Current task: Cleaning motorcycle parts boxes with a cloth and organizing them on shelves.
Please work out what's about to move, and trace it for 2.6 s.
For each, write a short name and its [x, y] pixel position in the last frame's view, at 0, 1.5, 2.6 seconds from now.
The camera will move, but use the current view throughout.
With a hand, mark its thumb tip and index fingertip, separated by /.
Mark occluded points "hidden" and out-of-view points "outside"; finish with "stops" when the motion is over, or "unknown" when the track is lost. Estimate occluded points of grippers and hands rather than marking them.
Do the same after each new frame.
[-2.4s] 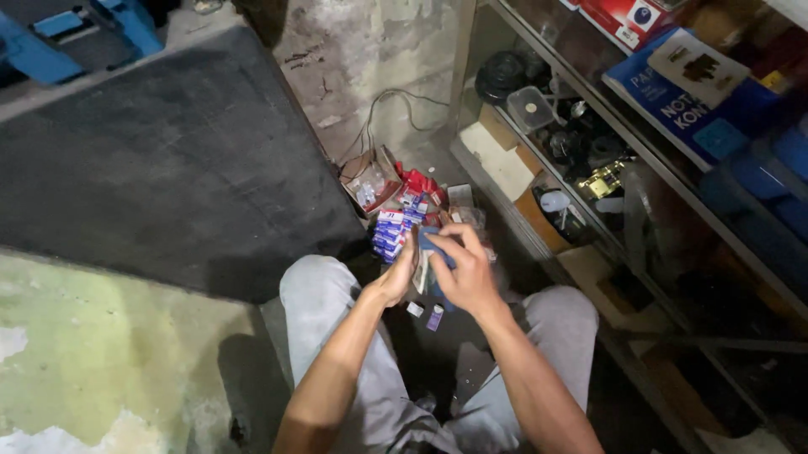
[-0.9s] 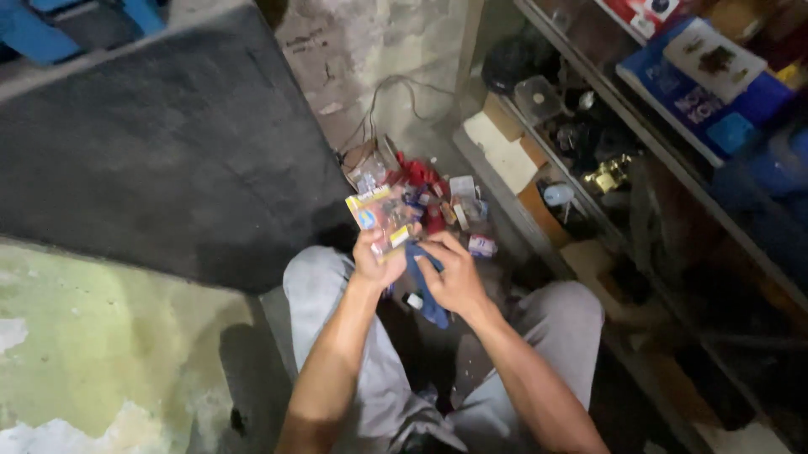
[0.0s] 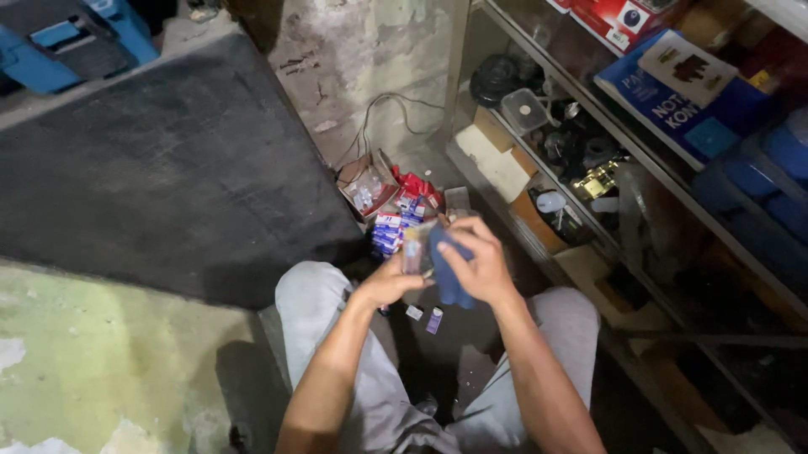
blue cleaning cloth: [449, 267] [429, 277] [464, 260]
yellow-edged parts packet: [415, 252] [413, 243] [423, 197]
left hand: [436, 283]/[438, 257] [403, 231]/[426, 233] [403, 214]/[409, 200]
right hand: [444, 242]/[446, 235] [432, 244]/[431, 234] [473, 232]/[476, 219]

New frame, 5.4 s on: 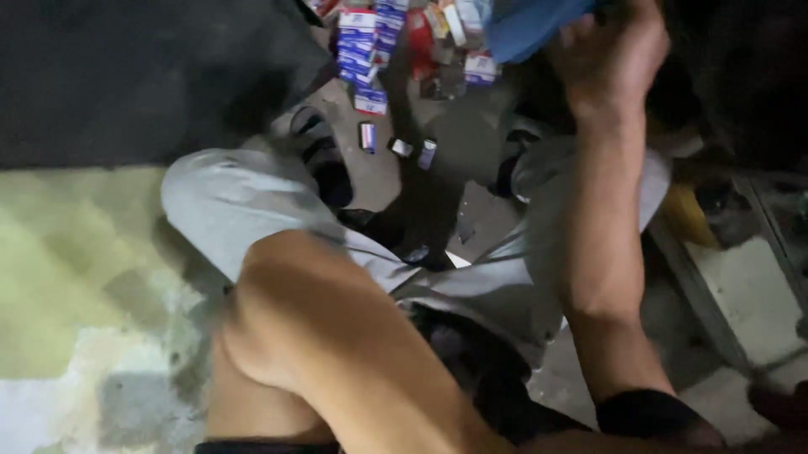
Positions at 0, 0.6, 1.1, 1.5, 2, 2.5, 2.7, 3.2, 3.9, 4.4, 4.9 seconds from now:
blue cleaning cloth: [537, 25] outside outside outside outside [729, 49] [752, 76] [753, 87] [729, 33] outside [497, 21]
clear plastic box of metal rings: [442, 83] [442, 83] [442, 83] [442, 83] [442, 83] hidden hidden hidden [478, 39] hidden hidden
left hand: [721, 396]/[733, 381] [561, 6]/outside [570, 64]/[596, 39] [475, 162]/[477, 145] [440, 108]/[435, 103] [430, 69]/[425, 61] [447, 65]/[430, 60] [448, 99]/[438, 85] [454, 97]/[454, 97] [493, 44]/[521, 30] outside/[494, 4]
right hand: outside outside outside outside outside [795, 59]/outside outside outside outside outside [500, 50]/[471, 13]

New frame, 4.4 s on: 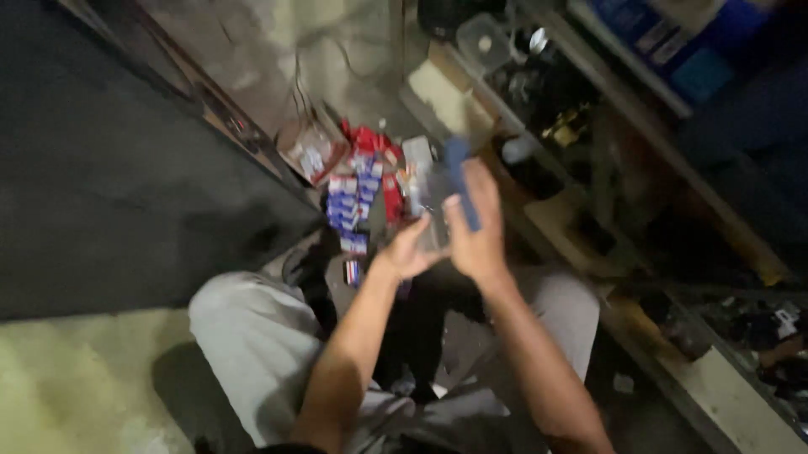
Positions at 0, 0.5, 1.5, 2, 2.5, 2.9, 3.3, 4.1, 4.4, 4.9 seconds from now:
blue cleaning cloth: [461, 183] [414, 222] [385, 229] [452, 212] [425, 217] [476, 208] [411, 213] [457, 206] [383, 225] [365, 247]
clear plastic box of metal rings: [436, 221] [398, 245] [364, 237] [410, 239] [415, 262] [408, 245] [388, 230] [353, 215] [359, 218] [323, 202]
left hand: [426, 218]/[447, 204] [372, 187]/[416, 202] [330, 178]/[385, 192] [434, 253]/[406, 199] [431, 276]/[436, 243] [406, 256]/[412, 228] [378, 217]/[374, 181] [304, 199]/[363, 180] [329, 196]/[364, 183] [295, 199]/[330, 175]
right hand: [456, 197]/[473, 169] [418, 242]/[397, 216] [379, 261]/[368, 228] [479, 181]/[462, 183] [436, 196]/[429, 208] [531, 169]/[498, 169] [436, 229]/[419, 219] [523, 205]/[483, 182] [394, 251]/[385, 215] [377, 257]/[367, 225]

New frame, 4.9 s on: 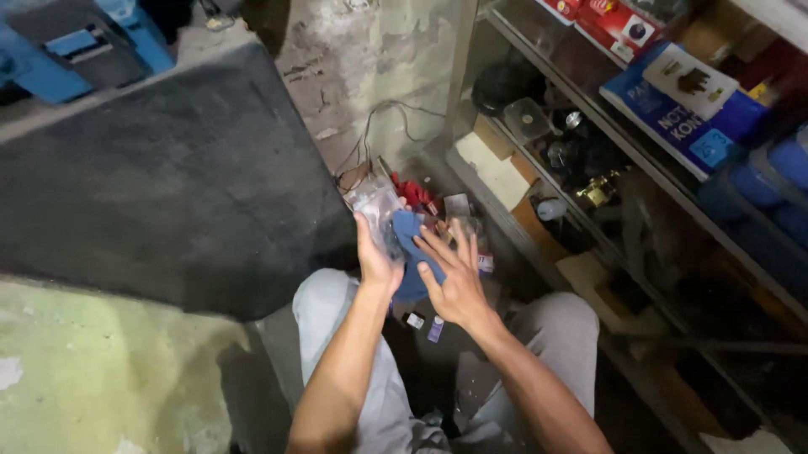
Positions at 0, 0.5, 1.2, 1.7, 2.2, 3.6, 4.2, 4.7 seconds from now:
blue cleaning cloth: [412, 256] [461, 229] [434, 243] [430, 279] [422, 271] [450, 264] [436, 295] [442, 234]
clear plastic box of metal rings: [379, 217] [437, 248] [396, 226] [368, 211] [379, 211] [424, 254] [388, 225] [422, 256]
left hand: [356, 212]/[385, 197] [413, 219]/[435, 214] [418, 219]/[433, 227] [329, 199]/[368, 191] [366, 200]/[369, 196] [444, 258]/[435, 221] [412, 237]/[378, 192] [401, 227]/[415, 215]
right hand: [421, 265]/[415, 237] [466, 238]/[459, 210] [430, 265]/[419, 231] [436, 253]/[430, 254] [443, 262]/[424, 253] [461, 242]/[450, 227] [461, 255]/[436, 262] [455, 246]/[445, 221]

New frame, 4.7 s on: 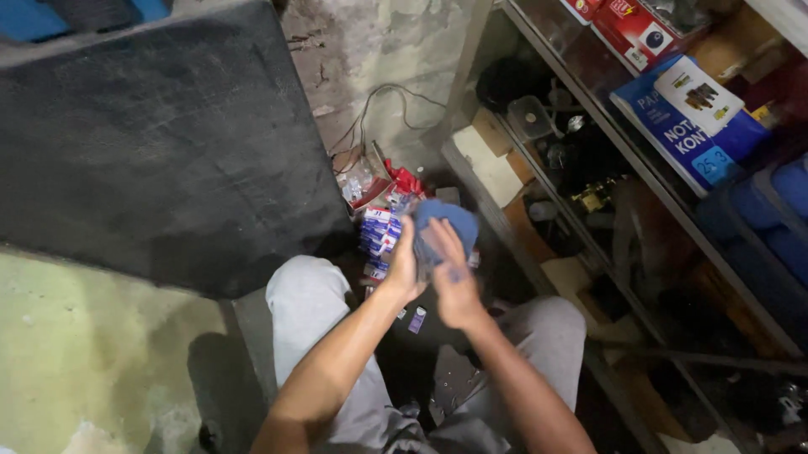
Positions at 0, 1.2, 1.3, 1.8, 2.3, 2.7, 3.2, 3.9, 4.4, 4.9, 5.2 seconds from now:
blue cleaning cloth: [447, 230] [431, 249] [441, 244] [491, 228] [469, 221] [477, 229] [508, 223] [467, 220] [476, 234] [466, 237] [477, 235]
clear plastic box of metal rings: [420, 250] [414, 244] [423, 243] [426, 237] [430, 240] [437, 229] [428, 212] [423, 220] [424, 218] [434, 254] [425, 245]
left hand: [403, 218]/[417, 208] [430, 237]/[430, 220] [447, 255]/[432, 219] [431, 245]/[420, 216] [435, 242]/[428, 213] [428, 233]/[418, 216] [420, 225]/[412, 212] [421, 235]/[402, 204] [412, 228]/[390, 193] [424, 228]/[416, 208] [412, 217]/[403, 201]
right hand: [459, 243]/[450, 217] [427, 245]/[429, 235] [441, 237]/[440, 231] [506, 201]/[499, 205] [466, 216]/[477, 193] [461, 214]/[486, 194] [521, 204]/[543, 199] [462, 218]/[475, 201] [470, 227]/[484, 210] [461, 235]/[473, 221] [483, 221]/[493, 209]

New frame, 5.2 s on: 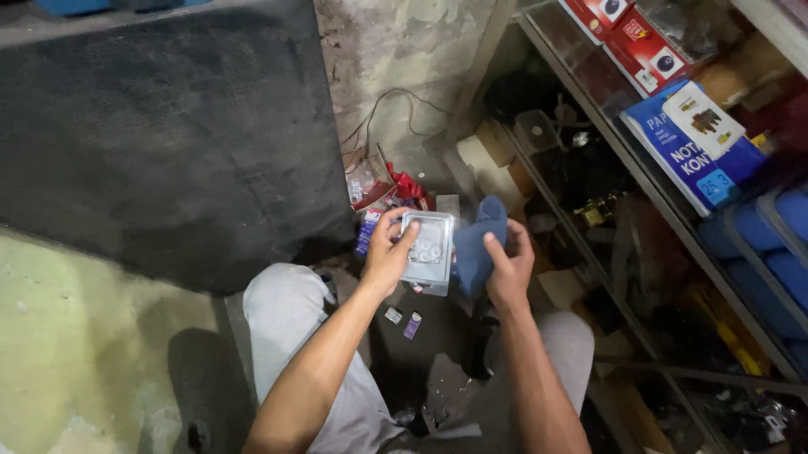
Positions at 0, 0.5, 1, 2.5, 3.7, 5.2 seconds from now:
blue cleaning cloth: [480, 245] [467, 249] [455, 272] [470, 252] [490, 237] [441, 255]
clear plastic box of metal rings: [427, 252] [431, 263] [419, 260] [443, 245] [434, 235] [379, 225]
left hand: [416, 223]/[407, 207] [430, 243]/[423, 214] [435, 244]/[413, 210] [445, 250]/[426, 218] [429, 240]/[421, 219] [378, 232]/[384, 218]
right hand: [486, 232]/[496, 220] [463, 242]/[474, 225] [450, 245]/[450, 233] [472, 232]/[484, 222] [486, 229]/[504, 221] [443, 257]/[450, 237]

